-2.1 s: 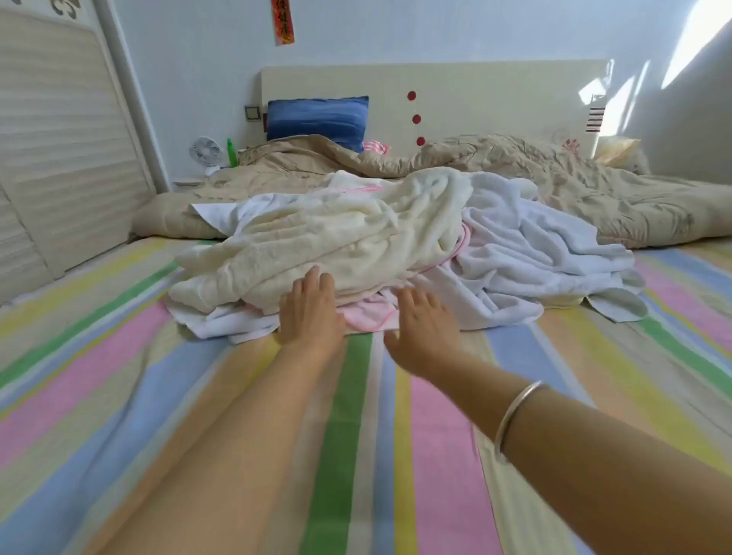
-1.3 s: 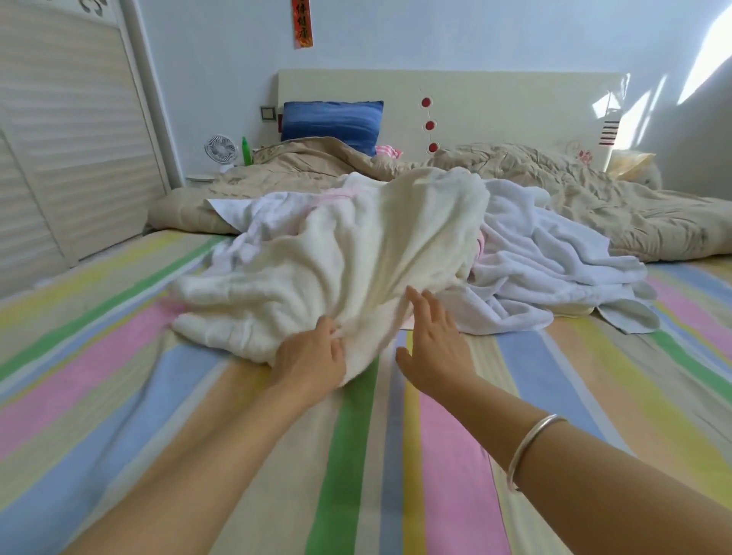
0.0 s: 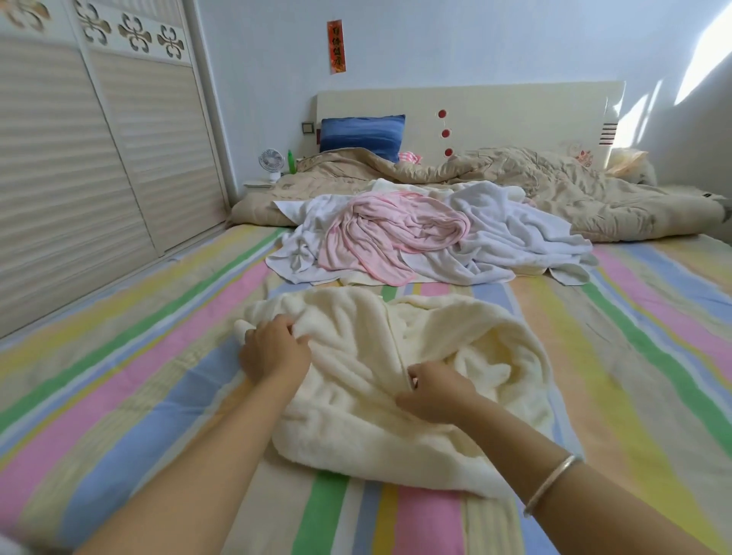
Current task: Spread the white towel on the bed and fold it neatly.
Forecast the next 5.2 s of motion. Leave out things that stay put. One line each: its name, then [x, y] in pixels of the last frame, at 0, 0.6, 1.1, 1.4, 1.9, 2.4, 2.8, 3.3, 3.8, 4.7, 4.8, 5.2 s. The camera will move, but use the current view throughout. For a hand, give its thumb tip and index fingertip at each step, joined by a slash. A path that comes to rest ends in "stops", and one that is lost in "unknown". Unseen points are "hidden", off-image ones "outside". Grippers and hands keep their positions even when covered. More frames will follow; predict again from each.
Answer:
cream-white towel: [389, 383] [400, 404] [375, 356] [414, 353] [403, 355] [440, 350] [527, 367] outside [667, 454] [607, 444] [565, 422] [510, 368]
left hand: [302, 330]/[293, 331] [385, 394]/[346, 383] [329, 333]/[336, 319] [314, 336]/[316, 297] [501, 338]/[495, 338] [544, 365]/[532, 357] [642, 489]/[600, 473] outside [708, 455]/[691, 460] [647, 422]/[644, 427] [607, 395]/[605, 396] [540, 329]/[533, 314]
right hand: [397, 396]/[402, 388] [396, 338]/[392, 301] [429, 292]/[439, 289] [553, 292]/[576, 317] [618, 373]/[628, 343] [621, 341]/[603, 291] [680, 381]/[662, 366] outside outside outside outside [702, 359]/[689, 362]

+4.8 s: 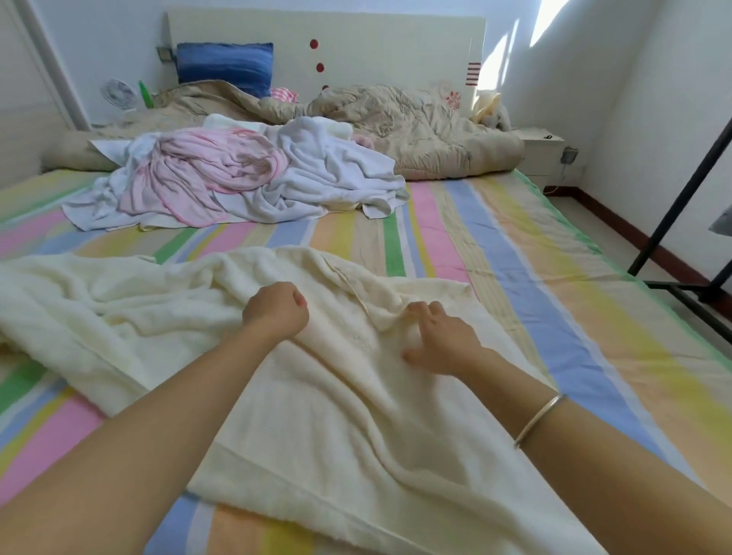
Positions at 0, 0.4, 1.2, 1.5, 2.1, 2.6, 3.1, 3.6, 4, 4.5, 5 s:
cream-white towel: [212, 326] [220, 294] [346, 291] [350, 282] [312, 267] [308, 263] [325, 281] [325, 321] [330, 331] [325, 346] [331, 319]
left hand: [297, 303]/[302, 305] [292, 255]/[295, 243] [351, 215]/[352, 216] [388, 210]/[376, 189] [385, 234]/[387, 230] [391, 240]/[385, 223] [415, 282]/[409, 267] [428, 469]/[411, 444] [415, 462]/[397, 465] [437, 511]/[420, 514] [256, 371]/[235, 392]
right hand: [405, 351]/[412, 305] [408, 269]/[402, 273] [505, 207]/[515, 210] [485, 201]/[511, 193] [456, 236]/[457, 237] [449, 233]/[465, 223] [487, 299]/[495, 281] [615, 404]/[629, 407] [666, 435]/[671, 439] [701, 486]/[698, 454] [309, 444]/[298, 415]

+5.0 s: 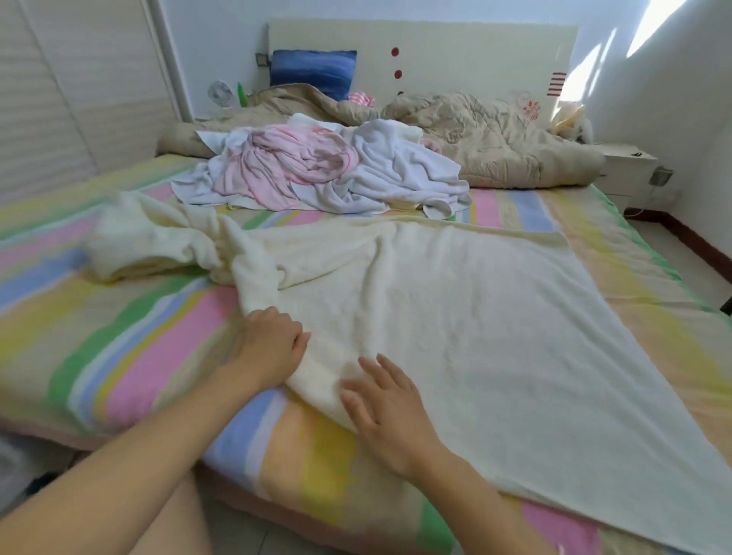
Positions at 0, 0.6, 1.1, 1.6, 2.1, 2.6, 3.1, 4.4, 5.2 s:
cream-white towel: [377, 298] [330, 250] [271, 245] [223, 250] [225, 260] [229, 260] [206, 250] [117, 222] [86, 247]
left hand: [308, 331]/[288, 347] [174, 217]/[187, 206] [129, 266]/[138, 215] [82, 258]/[96, 247] [65, 278]/[73, 256] outside [49, 260]/[38, 262] [33, 236]/[4, 216] outside
right hand: [348, 388]/[339, 372] [255, 243]/[267, 254] [193, 227]/[218, 235] [155, 255]/[174, 269] [133, 313]/[162, 290] [147, 256]/[151, 244] [90, 219]/[142, 201] [39, 242]/[47, 235] outside/[3, 292]

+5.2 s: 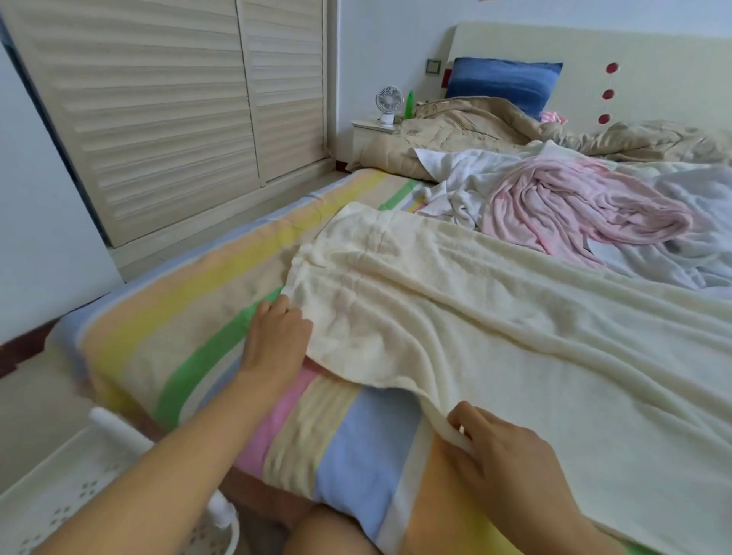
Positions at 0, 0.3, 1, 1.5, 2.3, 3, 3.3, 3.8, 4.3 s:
cream-white towel: [578, 383] [558, 377] [521, 378] [526, 377] [557, 405] [611, 413] [653, 420] [681, 443] [699, 465]
left hand: [291, 346]/[301, 349] [215, 277]/[226, 284] [185, 368]/[181, 341] [594, 511]/[614, 488] outside outside outside unknown
right hand: [446, 436]/[455, 434] [377, 453]/[383, 444] [353, 507]/[361, 486] outside/[610, 542] outside outside unknown

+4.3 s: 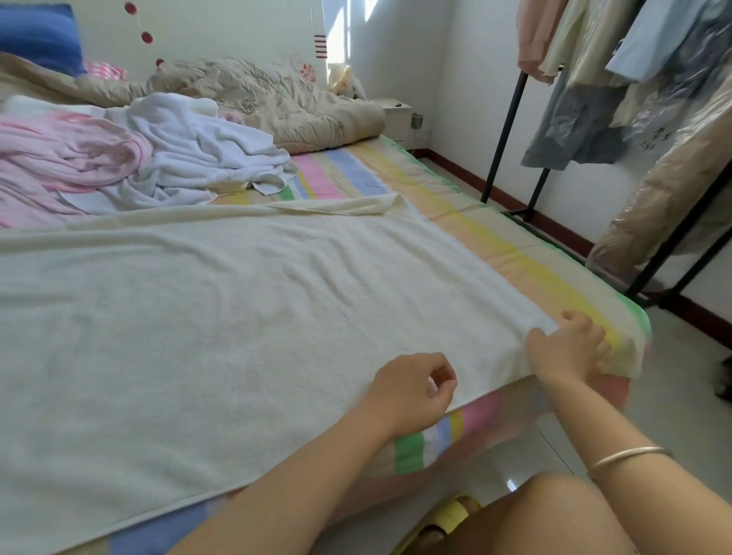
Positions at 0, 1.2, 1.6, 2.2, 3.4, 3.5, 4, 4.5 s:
cream-white towel: [172, 343] [146, 341] [146, 341] [146, 341] [201, 279] [198, 281] [209, 287] [225, 269]
left hand: [453, 381]/[453, 381] outside outside [89, 288]/[104, 277] [137, 189]/[140, 191] [140, 197]/[144, 195] [180, 215]/[182, 200] [304, 212]/[298, 196]
right hand: [537, 337]/[563, 324] outside outside [168, 265]/[181, 247] [264, 178]/[264, 177] [265, 177]/[265, 175] [262, 214]/[266, 206] [337, 197]/[349, 191]

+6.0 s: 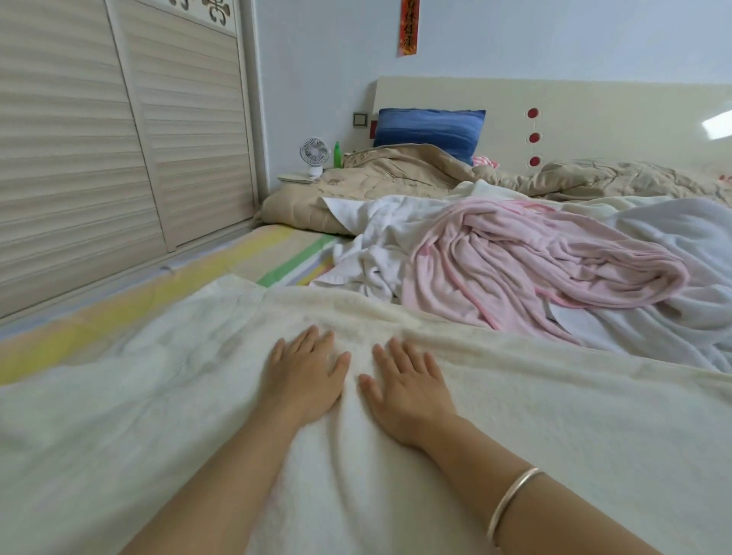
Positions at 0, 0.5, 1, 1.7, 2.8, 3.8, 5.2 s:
cream-white towel: [503, 446] [353, 404] [337, 406] [390, 421] outside hidden hidden
left hand: [344, 350]/[331, 328] [214, 298]/[216, 305] [215, 307]/[208, 290] [219, 326]/[234, 322] outside unknown
right hand: [363, 372]/[377, 340] [314, 287]/[321, 300] [292, 284]/[300, 281] [233, 376]/[242, 345] unknown

